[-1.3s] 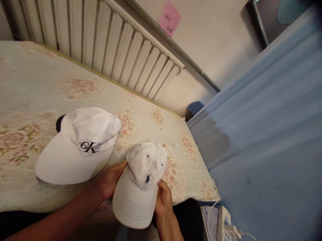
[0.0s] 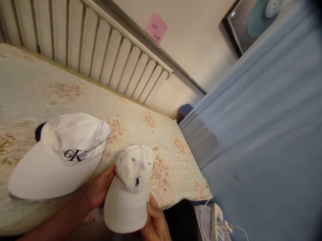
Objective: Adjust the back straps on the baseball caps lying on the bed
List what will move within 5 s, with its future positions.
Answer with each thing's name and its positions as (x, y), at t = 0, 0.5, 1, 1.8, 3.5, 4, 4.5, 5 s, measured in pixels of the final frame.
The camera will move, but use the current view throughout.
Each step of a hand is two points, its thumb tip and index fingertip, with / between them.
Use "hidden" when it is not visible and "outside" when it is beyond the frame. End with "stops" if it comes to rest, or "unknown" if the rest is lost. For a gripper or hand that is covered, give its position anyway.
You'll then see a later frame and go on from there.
white cap with polo player logo: (130, 187) (161, 146) (161, 141) (161, 144) stops
white cap with CK logo: (62, 155) (62, 155) (62, 155) (62, 155) (62, 155) (62, 155) (77, 140) (119, 164)
left hand: (121, 164)/(132, 167) (121, 167)/(124, 173) (122, 167)/(123, 171) (123, 169)/(123, 172) (118, 172)/(117, 172) (114, 167)/(117, 168) (116, 168)/(118, 171) (101, 151)/(117, 153)
right hand: (148, 205)/(144, 186) (168, 160)/(168, 154) (166, 152)/(166, 149) (165, 162)/(166, 162) (113, 166)/(115, 163) unknown

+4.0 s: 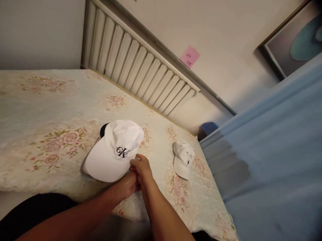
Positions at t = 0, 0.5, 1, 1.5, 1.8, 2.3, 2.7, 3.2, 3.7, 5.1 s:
white cap with CK logo: (115, 150) (127, 140) (151, 167) (153, 179) (152, 181) (154, 187) (154, 189) (152, 185) (149, 184) (163, 188)
left hand: (145, 168)/(146, 170) (147, 170)/(147, 173) (139, 152)/(150, 157) (146, 163)/(152, 163) (146, 161)/(154, 164) (148, 163)/(157, 170) (147, 163)/(157, 171) (146, 162)/(155, 169) (144, 161)/(153, 166) (147, 165)/(148, 166)

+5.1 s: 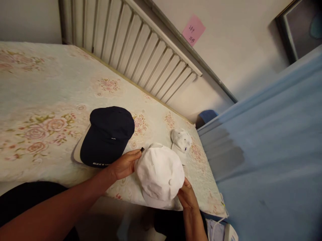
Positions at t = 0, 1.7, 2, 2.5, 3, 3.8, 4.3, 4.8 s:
white cap with CK logo: (159, 174) (147, 203) (148, 205) (173, 222) (196, 178) (171, 189) stops
right hand: (177, 182)/(177, 173) (170, 171)/(169, 173) (175, 169)/(173, 173) (199, 174)/(199, 179) (225, 148)/(223, 150) (176, 185)/(177, 189) (175, 186)/(174, 190) (176, 187)/(176, 195)

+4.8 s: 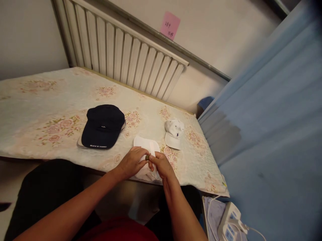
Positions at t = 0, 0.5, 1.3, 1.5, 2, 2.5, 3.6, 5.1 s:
left hand: (147, 160)/(149, 157) (145, 158)/(147, 155) (143, 158)/(145, 154) (141, 158)/(143, 154) (142, 159)/(144, 155) stops
right hand: (149, 156)/(150, 163) (158, 148)/(154, 150) (156, 153)/(156, 158) (152, 156)/(155, 162) (151, 157)/(154, 163) (150, 158)/(154, 164) (149, 158)/(153, 164) (146, 159)/(145, 161)

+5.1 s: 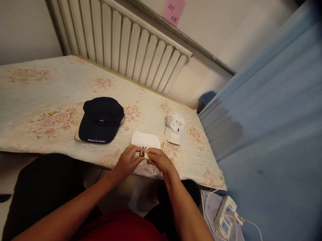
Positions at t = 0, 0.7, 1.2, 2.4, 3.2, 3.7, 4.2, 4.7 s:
left hand: (145, 156)/(144, 153) (141, 152)/(140, 155) (142, 150)/(139, 156) (141, 150)/(137, 155) (139, 152)/(133, 155) (139, 153)/(133, 154) (140, 154)/(135, 154) (141, 156)/(137, 156)
right hand: (146, 155)/(145, 156) (146, 154)/(142, 151) (151, 164)/(147, 153) (141, 158)/(140, 151) (145, 160)/(145, 154) (156, 153)/(154, 152) (155, 155)/(152, 154) (143, 157)/(145, 160)

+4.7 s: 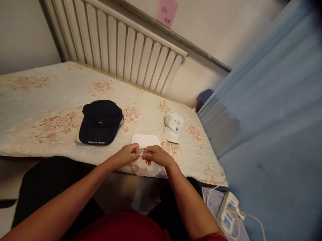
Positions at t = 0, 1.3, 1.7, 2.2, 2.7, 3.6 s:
white cap with CK logo: (146, 155) (146, 156) (147, 155) (148, 155) (147, 154) (151, 145)
left hand: (140, 155)/(136, 155) (144, 157)/(142, 156) (145, 158)/(143, 160) (144, 159)/(142, 161) (144, 155)/(143, 157) (131, 126)/(131, 130)
right hand: (142, 157)/(144, 159) (148, 158)/(146, 157) (153, 158)/(150, 157) (160, 156)/(158, 153) (159, 162)/(157, 164) (160, 137)/(161, 140)

